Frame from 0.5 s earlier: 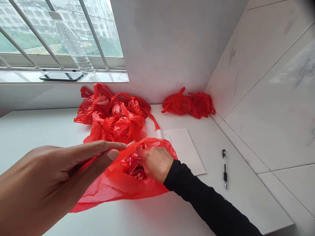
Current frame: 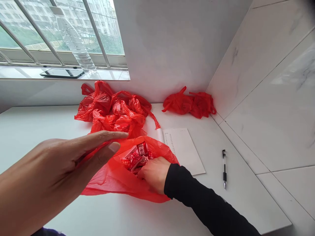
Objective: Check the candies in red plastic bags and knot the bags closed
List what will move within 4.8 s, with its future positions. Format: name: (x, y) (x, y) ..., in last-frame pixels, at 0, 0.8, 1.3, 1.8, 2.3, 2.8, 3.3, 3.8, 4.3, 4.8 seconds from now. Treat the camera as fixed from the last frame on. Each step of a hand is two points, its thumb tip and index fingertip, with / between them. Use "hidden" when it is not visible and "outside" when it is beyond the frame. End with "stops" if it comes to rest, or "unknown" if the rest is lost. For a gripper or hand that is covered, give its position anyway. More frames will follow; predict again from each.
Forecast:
red plastic bag of candies: (130, 169) (143, 169) (146, 190) (139, 173) (168, 173) (158, 176) (154, 167) (142, 164) (152, 136) (159, 177)
right hand: (149, 185)/(146, 184) (157, 148)/(152, 138) (177, 123)/(171, 119) (183, 162)/(171, 154) (173, 146)/(168, 135) (170, 133)/(167, 130) (164, 126)/(150, 122) (155, 131)/(154, 130) (183, 112)/(183, 115) (185, 114)/(180, 113)

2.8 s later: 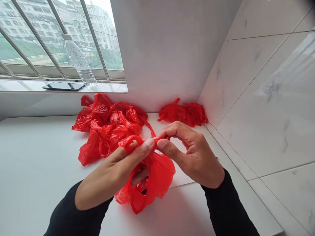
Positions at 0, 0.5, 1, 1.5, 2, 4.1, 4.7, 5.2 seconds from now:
red plastic bag of candies: (150, 178) (148, 172) (137, 170) (147, 145) (150, 179) (46, 147) stops
red plastic bag of candies: (171, 112) (171, 112) (171, 112) (171, 112) (171, 112) (153, 142) (149, 148) (151, 143)
left hand: (154, 143)/(149, 163) (144, 155)/(154, 143) (138, 146)/(145, 140) (99, 146)/(93, 148) (152, 158)/(153, 149) unknown
right hand: (161, 143)/(159, 140) (157, 136)/(145, 133) (150, 141)/(149, 140) (175, 123)/(176, 125) (173, 127)/(170, 125) (160, 137)/(159, 128) (157, 133)/(149, 125) (166, 126)/(160, 123)

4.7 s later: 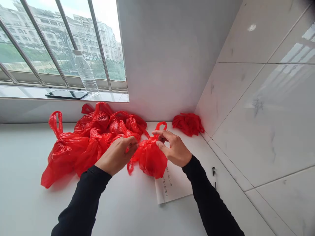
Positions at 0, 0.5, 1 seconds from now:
red plastic bag of candies: (151, 157) (153, 153) (133, 162)
left hand: (140, 145)/(138, 148) (137, 146)/(135, 150) (127, 138)/(123, 145)
right hand: (159, 142)/(152, 135) (168, 136)/(162, 133) (154, 145)/(155, 145)

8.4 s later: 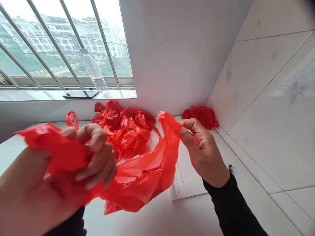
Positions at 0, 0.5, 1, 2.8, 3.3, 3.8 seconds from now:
red plastic bag of candies: (140, 178) (151, 162) (154, 176) (162, 153) (162, 150) (174, 179)
right hand: (180, 129)/(176, 132) (163, 143)/(163, 141) (160, 143)/(158, 133) (182, 121)/(182, 133) (192, 117)/(188, 129) (192, 122)/(187, 139)

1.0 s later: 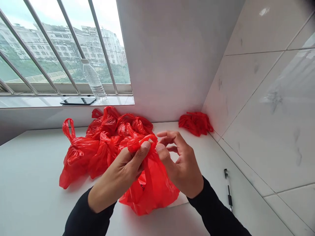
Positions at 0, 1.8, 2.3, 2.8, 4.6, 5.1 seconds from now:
red plastic bag of candies: (152, 184) (159, 159) (160, 156) (172, 185) (120, 122) (120, 122)
red plastic bag of candies: (193, 123) (193, 123) (193, 123) (193, 123) (193, 123) (184, 124)
right hand: (157, 149)/(155, 140) (178, 128)/(178, 139) (187, 124)/(183, 135) (186, 129)/(182, 145) (192, 128)/(194, 127) (182, 129)/(184, 128)

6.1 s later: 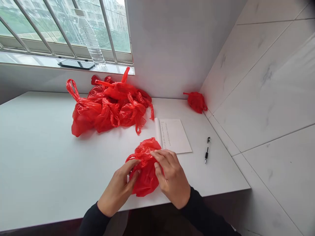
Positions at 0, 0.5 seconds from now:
red plastic bag of candies: (145, 167) (164, 174)
left hand: (141, 169)/(143, 166) (147, 171)/(149, 154)
right hand: (159, 168)/(149, 153) (171, 171)/(171, 154)

